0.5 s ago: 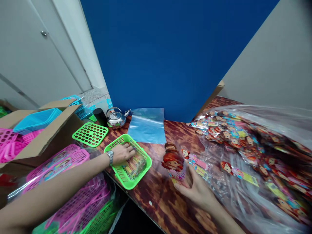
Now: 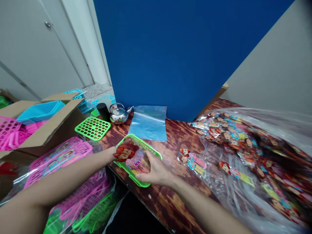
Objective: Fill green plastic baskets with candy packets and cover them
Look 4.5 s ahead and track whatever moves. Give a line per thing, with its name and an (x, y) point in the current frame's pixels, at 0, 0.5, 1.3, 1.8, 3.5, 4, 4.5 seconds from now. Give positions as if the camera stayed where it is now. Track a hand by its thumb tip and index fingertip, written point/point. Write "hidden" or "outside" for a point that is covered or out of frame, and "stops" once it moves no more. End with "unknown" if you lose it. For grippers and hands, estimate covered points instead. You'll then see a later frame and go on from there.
green plastic basket: (133, 157) (135, 161) (136, 161) (135, 160) hidden hidden (126, 157)
stack of cartoon candy packets: (133, 158) (131, 163) (134, 159) (134, 162) hidden hidden (126, 166)
handful of cartoon candy packets: hidden hidden hidden hidden (229, 133) (223, 144) (185, 152)
right hand: (137, 175)/(140, 156) (138, 177)/(140, 163) (137, 172)/(139, 160) (142, 181)/(138, 159) (236, 137)/(227, 128) (224, 142)/(218, 136) (171, 160)/(173, 145)

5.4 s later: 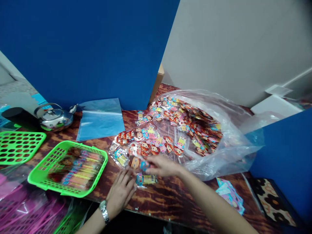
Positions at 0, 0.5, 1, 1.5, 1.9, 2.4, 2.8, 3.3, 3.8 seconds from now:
stack of cartoon candy packets: (143, 174) hidden hidden hidden hidden (140, 184) (145, 180) (143, 179) (142, 178)
brown-haired doll candy packet: hidden (143, 161) (127, 174) hidden hidden hidden hidden hidden hidden
brown-haired doll candy packet: hidden hidden hidden (143, 134) (147, 157) hidden hidden hidden hidden
left hand: (133, 187)/(137, 177) (131, 180)/(128, 167) unknown
right hand: (146, 172)/(148, 167) (142, 171)/(141, 166) (137, 183)/(132, 164) (147, 139)/(145, 133) (156, 167)/(152, 161) (150, 192)/(144, 182) (148, 185)/(146, 183) (151, 187)/(148, 183) (151, 191)/(146, 175)

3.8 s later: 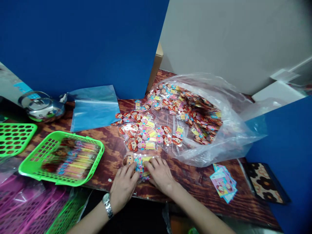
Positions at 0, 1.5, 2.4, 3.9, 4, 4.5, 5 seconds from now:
stack of cartoon candy packets: (140, 166) (142, 166) (139, 166) (136, 177) (136, 180) (138, 184) (138, 183)
left hand: (137, 177)/(139, 174) (137, 178)/(140, 171) (130, 177)/(139, 167) (133, 188)/(138, 183) (133, 190)/(138, 184) (135, 188)/(138, 182) (136, 188)/(139, 181)
right hand: (150, 177)/(145, 162) (158, 162)/(152, 159) (159, 165)/(152, 156) (138, 172)/(135, 160) (137, 170)/(136, 163) (144, 163)/(143, 154) (151, 153)/(148, 149)

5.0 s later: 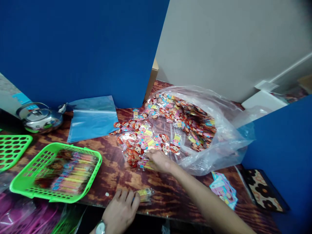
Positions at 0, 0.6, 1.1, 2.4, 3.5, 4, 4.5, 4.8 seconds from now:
stack of cartoon candy packets: (136, 196) (137, 195) (138, 195) (135, 188) (137, 182) (125, 167) (67, 161) (53, 162)
left hand: (134, 202)/(138, 194) (135, 201)/(138, 193) (135, 201)/(137, 193) (134, 189)/(135, 187) (129, 186)/(135, 172) (130, 174)/(120, 164) (56, 206)/(40, 192) (66, 202)/(70, 194)
right hand: (150, 163)/(146, 158) (149, 167)/(144, 146) (151, 151)/(147, 149) (138, 155)/(136, 139) (151, 165)/(144, 162) (128, 176)/(128, 155) (60, 170)/(67, 143) (58, 167)/(52, 146)

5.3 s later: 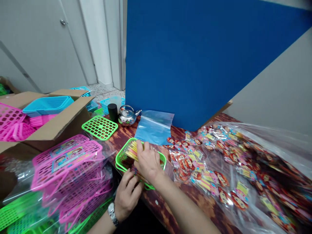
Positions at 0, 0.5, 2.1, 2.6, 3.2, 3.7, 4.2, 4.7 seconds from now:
green plastic basket: (140, 163) (140, 163) (133, 162) stops
handful of cartoon candy packets: (190, 162) (190, 162) (190, 162) (192, 164) (192, 170) (191, 167) stops
stack of cartoon candy packets: (138, 155) (137, 158) (126, 164) (131, 164) (137, 164) stops
right hand: (140, 157)/(137, 143) (136, 152)/(133, 144) (132, 185)/(134, 165) (193, 174)/(195, 164) (191, 182)/(191, 176) (199, 172)/(203, 164) unknown

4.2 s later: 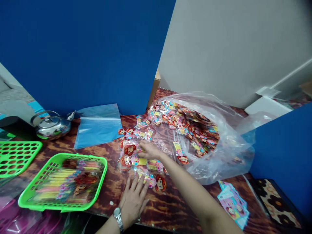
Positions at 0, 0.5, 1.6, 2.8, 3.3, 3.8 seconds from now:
small stack of yellow candy packets: hidden hidden (130, 181) (132, 195) (133, 198) (133, 210)
red-haired doll candy packet: hidden hidden hidden (133, 151) (141, 140) (138, 166)
left hand: (147, 197)/(150, 181) (143, 198)/(147, 183) (132, 208)/(135, 196) (127, 199)/(134, 185) (128, 201)/(136, 188) (130, 210)/(137, 200)

